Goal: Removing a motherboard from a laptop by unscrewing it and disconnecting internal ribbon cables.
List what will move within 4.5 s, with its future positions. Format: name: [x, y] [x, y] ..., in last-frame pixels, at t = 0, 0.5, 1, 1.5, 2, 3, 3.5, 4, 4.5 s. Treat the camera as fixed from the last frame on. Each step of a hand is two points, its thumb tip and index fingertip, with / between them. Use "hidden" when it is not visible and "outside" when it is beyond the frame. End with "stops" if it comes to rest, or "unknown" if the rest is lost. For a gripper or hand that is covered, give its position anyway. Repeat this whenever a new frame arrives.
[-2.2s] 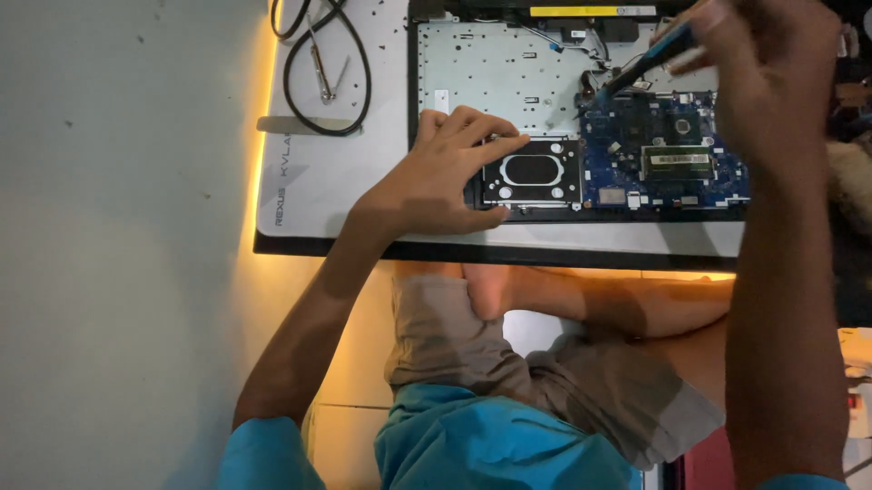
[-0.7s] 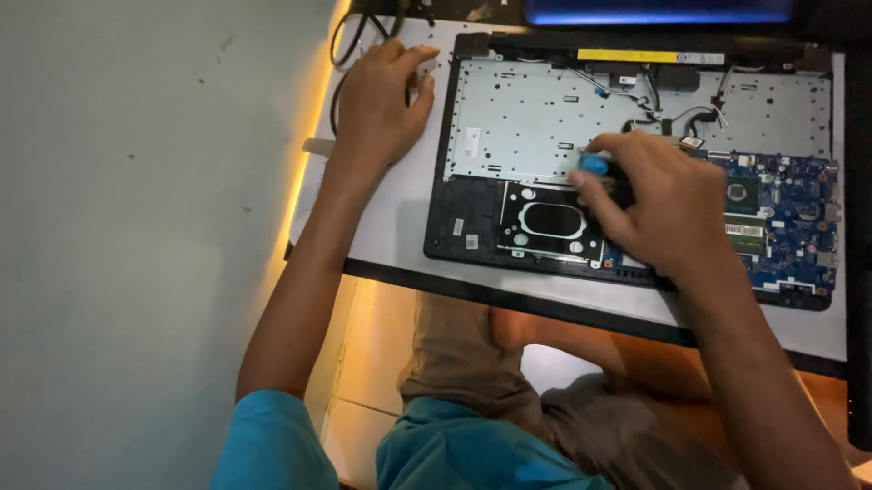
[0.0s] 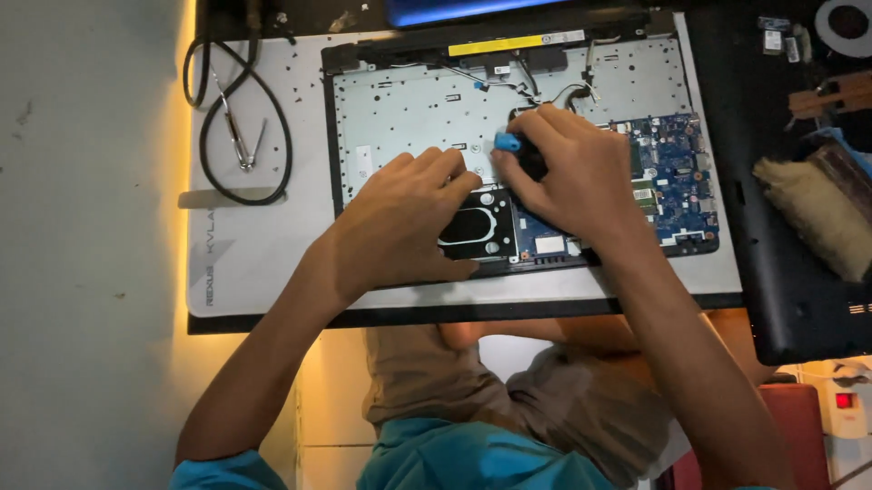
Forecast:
blue and black screwdriver: [525, 151] [524, 149] [523, 152] [524, 153] [575, 129] [627, 167] [565, 130] [549, 107] [544, 125]
hard drive in metal caddy: [466, 226] [462, 228] [461, 228] [457, 230] [484, 171] [522, 121] [499, 100] [483, 85] [481, 85]
left hand: [469, 262]/[470, 192] [468, 268]/[467, 186] [462, 269]/[468, 189] [461, 270]/[466, 191] [475, 225]/[502, 123] [505, 145]/[505, 116] [483, 111]/[499, 79] [477, 92]/[483, 51] [463, 101]/[485, 59]
right hand: [499, 149]/[513, 136] [502, 149]/[513, 139] [499, 152]/[512, 141] [501, 151]/[513, 140] [548, 128]/[551, 122] [560, 147]/[578, 119] [510, 113]/[506, 92] [503, 97]/[494, 77] [501, 108]/[485, 86]

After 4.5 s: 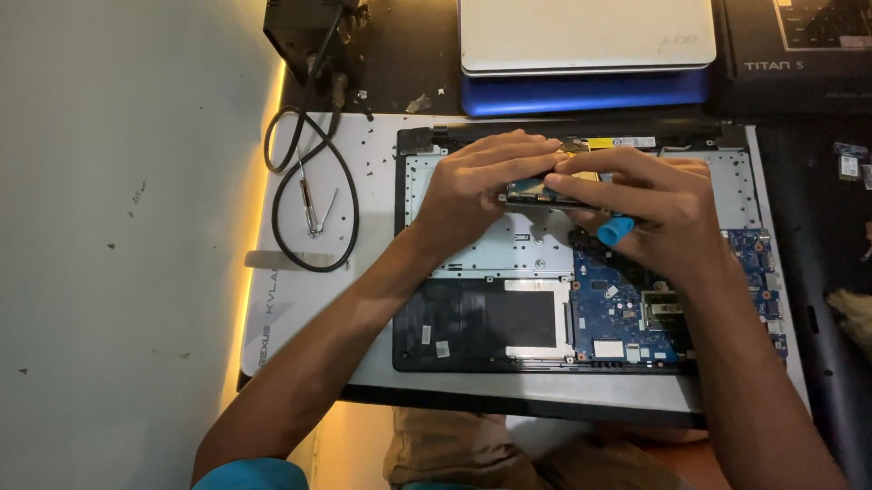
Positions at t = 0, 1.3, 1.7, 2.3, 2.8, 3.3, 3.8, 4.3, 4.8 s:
blue and black screwdriver: [613, 233] [758, 182] [666, 204] [652, 223] [653, 226] [651, 226] [648, 227] [756, 184] [665, 192]
hard drive in metal caddy: [549, 181] [544, 170] [542, 175] [541, 178] [543, 179] [544, 180] [546, 181] [542, 177] [609, 209]
left hand: [525, 188]/[557, 160] [527, 166]/[560, 165] [528, 171]/[560, 172] [532, 181]/[561, 166] [523, 177]/[559, 166] [519, 179]/[559, 166] [525, 183]/[562, 169] [549, 189]/[558, 161] [551, 195]/[540, 182]
right hand: [567, 205]/[554, 188] [773, 152]/[686, 142] [611, 189]/[594, 196] [581, 239]/[574, 214] [580, 241]/[573, 216] [576, 236]/[575, 213] [565, 233]/[573, 212] [751, 142]/[662, 165] [631, 198]/[631, 173]

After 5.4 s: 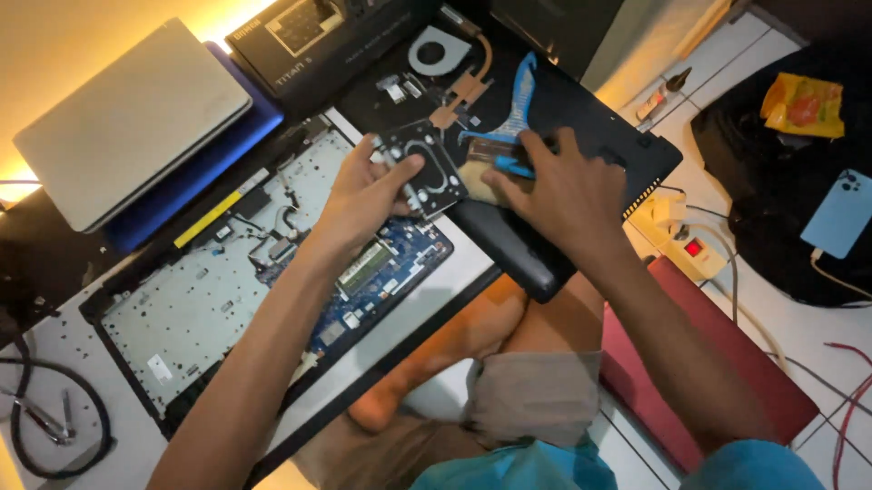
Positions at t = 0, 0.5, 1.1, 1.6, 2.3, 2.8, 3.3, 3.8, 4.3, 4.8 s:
blue and black screwdriver: [515, 165] [578, 159] [554, 158] [457, 206] hidden hidden hidden hidden [359, 169] [392, 191]
hard drive in metal caddy: [421, 170] [477, 152] [466, 163] [430, 166] stops
blue-handled paintbrush: [501, 147] [560, 150] [555, 148] [522, 159] [462, 180] stops
left hand: [414, 159]/[401, 152] [464, 148]/[439, 125] [489, 165]/[445, 110] [500, 174]/[469, 134] [230, 279]/[235, 260] [237, 284]/[240, 258] [224, 274]/[215, 265] [236, 273]/[233, 263] [330, 287]/[327, 268] [327, 288]/[325, 270]
right hand: [491, 175]/[526, 140] [551, 184]/[581, 134] [550, 181]/[546, 138] [434, 210]/[415, 178] [247, 113]/[254, 123] unknown

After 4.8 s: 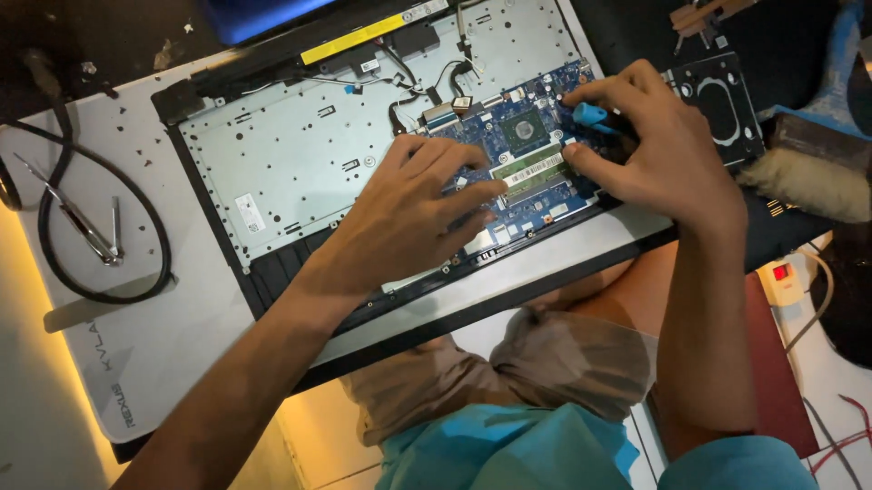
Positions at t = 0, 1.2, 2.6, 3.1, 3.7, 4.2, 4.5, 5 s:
blue and black screwdriver: [602, 120] [605, 121] [517, 150] [458, 63] [456, 36] [456, 35] [451, 43] [463, 46]
green RAM module: [533, 174] [530, 179] [452, 141] [385, 91] [378, 72] [383, 75] stops
left hand: [489, 213]/[500, 192] [481, 219]/[486, 192] [427, 158]/[432, 149] [364, 112]/[362, 88] [363, 103]/[336, 32] [357, 100]/[357, 59] [352, 97]/[357, 72] [371, 113]/[329, 18]
right hand: [573, 158]/[573, 105] [588, 153]/[570, 112] [474, 173]/[479, 177] [400, 69]/[404, 64] [411, 52]/[415, 55] [417, 50]/[422, 51] [418, 73]/[408, 48] [444, 84]/[412, 52]

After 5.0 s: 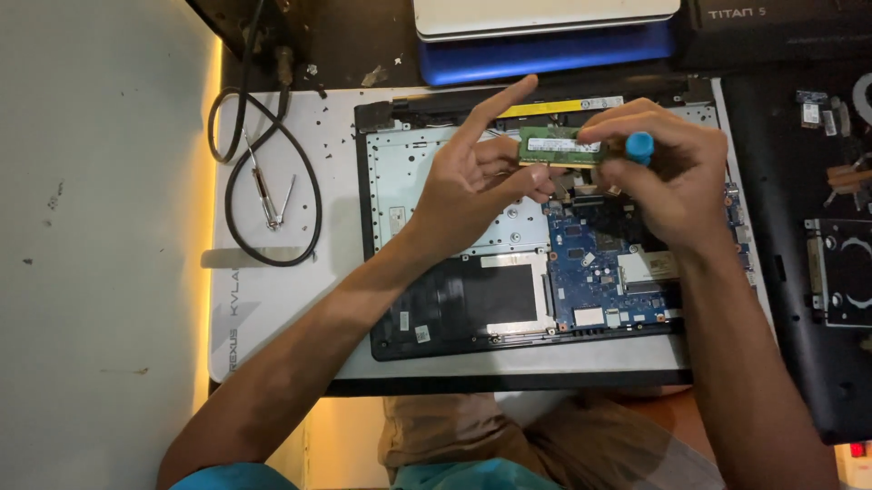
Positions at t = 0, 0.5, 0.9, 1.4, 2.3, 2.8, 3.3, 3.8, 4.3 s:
blue and black screwdriver: [640, 148] [614, 130] [601, 96] [606, 117] [599, 117] [598, 114] [594, 123] [586, 124] [592, 130]
green RAM module: [560, 147] [551, 138] [552, 123] [550, 136] [550, 129] stops
left hand: [540, 178]/[535, 93] [542, 172]/[544, 127] [552, 124]/[553, 101] [524, 124]/[552, 111] [540, 120]/[551, 100] [549, 125]/[555, 94] [550, 132]/[554, 107] [534, 110]/[553, 97] [537, 109]/[553, 100]
right hand: [607, 173]/[591, 139] [576, 151]/[582, 111] [583, 122]/[580, 97] [578, 133]/[571, 112] [567, 127]/[565, 112] [573, 122]/[566, 108] [571, 125]/[569, 113] [568, 129]/[564, 111] [566, 131]/[566, 113]

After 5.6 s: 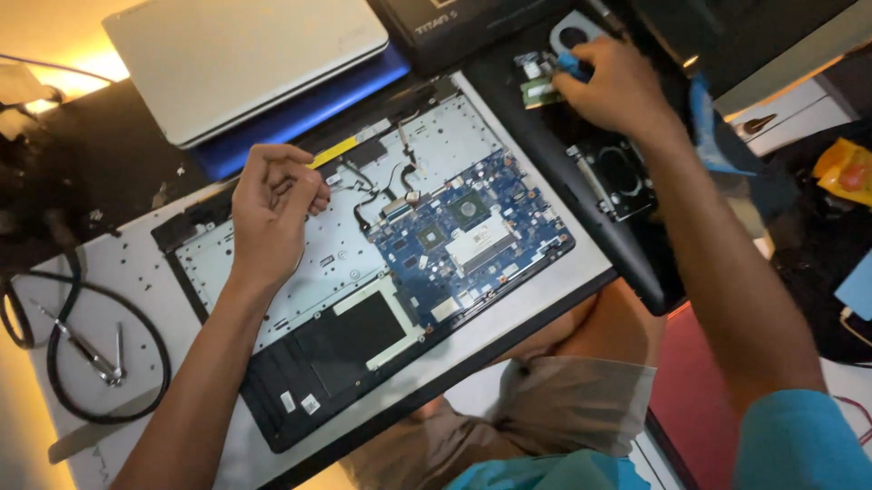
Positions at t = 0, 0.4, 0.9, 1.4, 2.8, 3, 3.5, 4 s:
blue and black screwdriver: hidden hidden [357, 139] [375, 208] [384, 231] [376, 232] [383, 230] [386, 225]
left hand: [312, 178]/[306, 160] [327, 188]/[322, 172] [348, 222]/[350, 221] [375, 262]/[365, 250] [376, 275]/[359, 263] [378, 273]/[374, 259] stops
right hand: [560, 82]/[576, 62] [556, 77]/[561, 56] [353, 115]/[344, 91] [370, 213]/[349, 177] [382, 226]/[434, 211] [367, 228]/[430, 217] [374, 220]/[434, 208] [380, 216]/[438, 202]

